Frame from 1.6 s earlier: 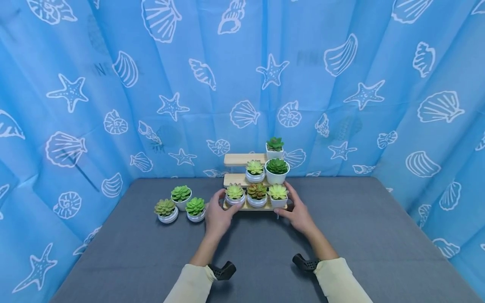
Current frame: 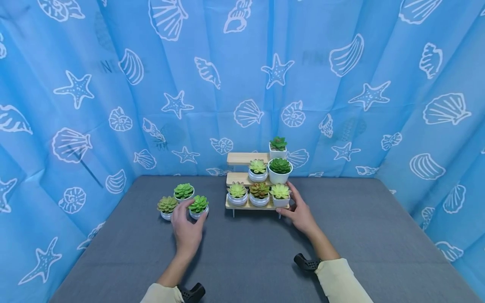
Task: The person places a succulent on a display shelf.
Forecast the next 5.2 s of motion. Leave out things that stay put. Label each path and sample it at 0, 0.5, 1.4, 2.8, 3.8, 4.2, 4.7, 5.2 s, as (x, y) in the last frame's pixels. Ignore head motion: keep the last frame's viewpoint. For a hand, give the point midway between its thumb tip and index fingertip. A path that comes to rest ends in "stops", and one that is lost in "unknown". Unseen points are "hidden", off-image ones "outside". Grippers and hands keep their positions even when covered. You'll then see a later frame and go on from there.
bright green succulent in round white pot: (199, 207) (199, 207) (199, 207) (200, 206) (203, 196) (208, 181) (219, 173) (222, 171)
left hand: (205, 206) (197, 209) (202, 208) (205, 208) (205, 196) (212, 181) (222, 173) (223, 172)

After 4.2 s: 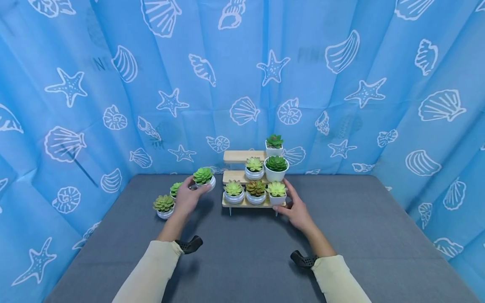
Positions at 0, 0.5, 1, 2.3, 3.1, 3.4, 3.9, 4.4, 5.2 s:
bright green succulent in round white pot: (204, 179) (215, 171) (218, 169) (228, 168) (233, 168) stops
left hand: (209, 179) (219, 171) (220, 170) (227, 173) (230, 174) (228, 177) (221, 186) (209, 199) (186, 216)

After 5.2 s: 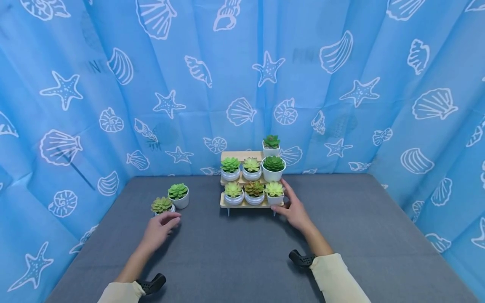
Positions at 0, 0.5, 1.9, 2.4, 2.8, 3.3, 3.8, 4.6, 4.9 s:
olive green succulent in round white pot: (163, 208) (163, 208) (163, 209) (164, 209) (163, 209) (161, 207) (155, 202) (155, 181) (166, 172)
left hand: (184, 217) (168, 220) (166, 210) (167, 210) (169, 210) (164, 207) (158, 203) (161, 183) (171, 173)

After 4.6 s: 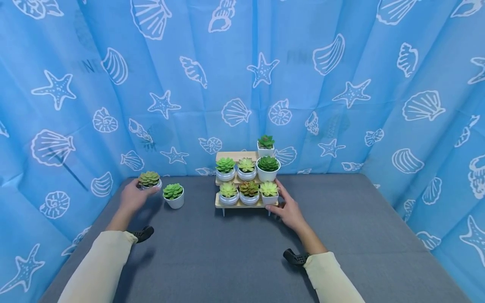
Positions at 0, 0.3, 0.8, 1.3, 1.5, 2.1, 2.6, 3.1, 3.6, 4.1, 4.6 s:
olive green succulent in round white pot: (150, 182) (161, 172) (178, 163) (188, 157) (193, 157) (203, 156) (206, 154) (208, 151) (211, 150) (215, 149) (219, 148)
left hand: (155, 183) (166, 173) (184, 165) (195, 159) (201, 158) (210, 157) (209, 157) (210, 154) (214, 153) (216, 152) (219, 150)

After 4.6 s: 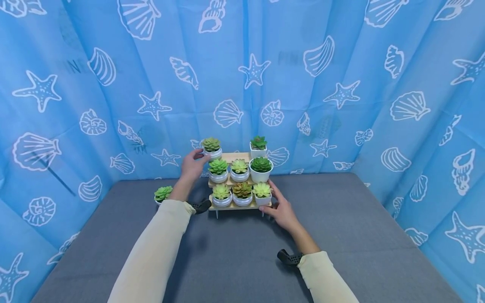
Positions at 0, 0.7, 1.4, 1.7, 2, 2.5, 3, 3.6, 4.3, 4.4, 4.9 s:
olive green succulent in round white pot: (211, 149) (223, 148) (232, 148) stops
left hand: (212, 151) (222, 153) (231, 155) (234, 156) (233, 157) (216, 163) (205, 175) (189, 188) (171, 198) (169, 199) (160, 201)

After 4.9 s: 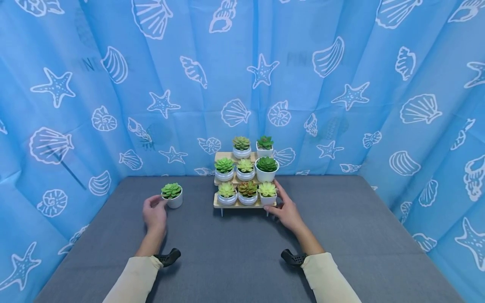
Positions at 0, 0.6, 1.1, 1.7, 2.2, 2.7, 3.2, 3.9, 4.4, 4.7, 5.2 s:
green succulent in tall white pot: (173, 195) (175, 194) (177, 193) (179, 192) (178, 192) (175, 189) (170, 182) (181, 165) (190, 159) (195, 156) (200, 153)
left hand: (167, 198) (169, 195) (174, 192) (180, 190) (180, 190) (177, 188) (171, 179) (183, 161) (193, 154) (198, 152) (204, 148)

